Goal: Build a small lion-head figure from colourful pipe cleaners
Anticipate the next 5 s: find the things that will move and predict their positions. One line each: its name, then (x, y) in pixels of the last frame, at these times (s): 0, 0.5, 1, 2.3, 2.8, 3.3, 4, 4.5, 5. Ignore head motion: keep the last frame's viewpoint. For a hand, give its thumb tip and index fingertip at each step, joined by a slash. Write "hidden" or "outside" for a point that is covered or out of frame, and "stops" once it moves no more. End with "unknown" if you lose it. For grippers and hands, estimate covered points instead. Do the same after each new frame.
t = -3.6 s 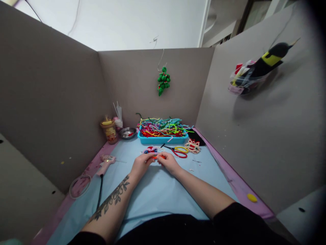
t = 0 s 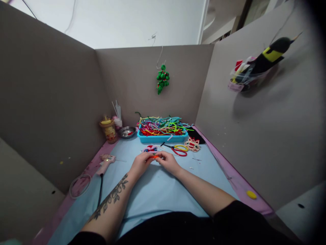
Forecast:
left hand: (153, 159)/(155, 156) (155, 160)/(156, 159) (155, 160)/(156, 159) (151, 158)/(152, 159) (152, 157)/(153, 156) (153, 156)/(153, 161) (146, 157)/(148, 154) stops

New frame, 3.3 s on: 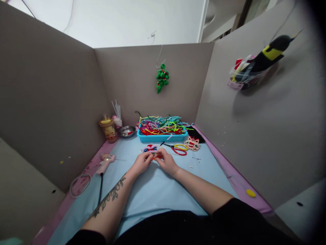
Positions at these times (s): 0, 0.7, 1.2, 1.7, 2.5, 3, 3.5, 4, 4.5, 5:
left hand: (153, 156)/(153, 160) (146, 156)/(148, 153) (147, 156)/(146, 153) (147, 154)/(147, 154) (147, 155)/(148, 154) (146, 155)/(150, 154) (146, 155)/(151, 155) (147, 156)/(152, 156) (147, 155)/(151, 155) (151, 157)/(153, 155)

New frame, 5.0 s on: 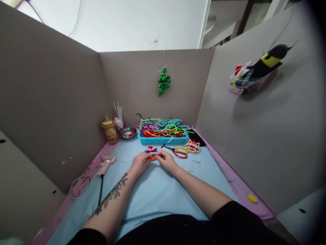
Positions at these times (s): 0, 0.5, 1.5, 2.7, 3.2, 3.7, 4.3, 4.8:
left hand: (151, 159)/(153, 157) (153, 163)/(155, 162) (154, 157)/(152, 149) (153, 156)/(153, 154) (157, 160)/(155, 160) (156, 158)/(154, 159) (156, 159)/(153, 159) (154, 156)/(150, 155)

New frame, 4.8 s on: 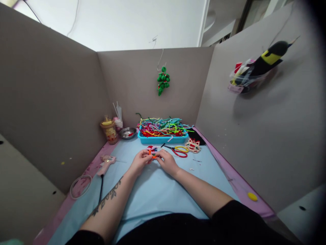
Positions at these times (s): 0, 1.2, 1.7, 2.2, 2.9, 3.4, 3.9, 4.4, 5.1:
orange pipe cleaner: (153, 157) (157, 168) (156, 161) (156, 163) (157, 163) (153, 160) stops
left hand: (154, 156)/(150, 155) (156, 166)/(156, 167) (153, 161)/(154, 162) (152, 161)/(153, 159) (143, 156)/(143, 154) (157, 163)/(156, 157) (157, 160)/(156, 160) stops
right hand: (156, 158)/(155, 157) (157, 167)/(157, 167) (159, 161)/(159, 159) (160, 160)/(159, 159) (160, 159)/(160, 159) (158, 159)/(157, 158) stops

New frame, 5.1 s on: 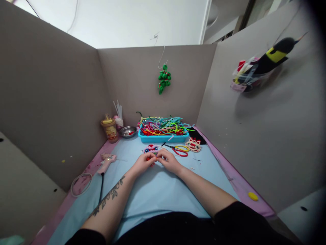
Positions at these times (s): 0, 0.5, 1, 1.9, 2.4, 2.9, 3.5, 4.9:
orange pipe cleaner: (156, 159) (154, 159) (149, 154) (142, 146) (152, 153) (156, 156) stops
purple pipe-cleaner lion head: (151, 149) (151, 149) (151, 152) (157, 149) (158, 149) (159, 146) (158, 148) (157, 150)
right hand: (157, 159)/(157, 159) (158, 158)/(157, 158) (160, 148)/(160, 146) (161, 149)/(161, 149) (162, 149)/(162, 148) (164, 147)/(165, 148) (162, 149)/(163, 149) (160, 150)/(159, 151)

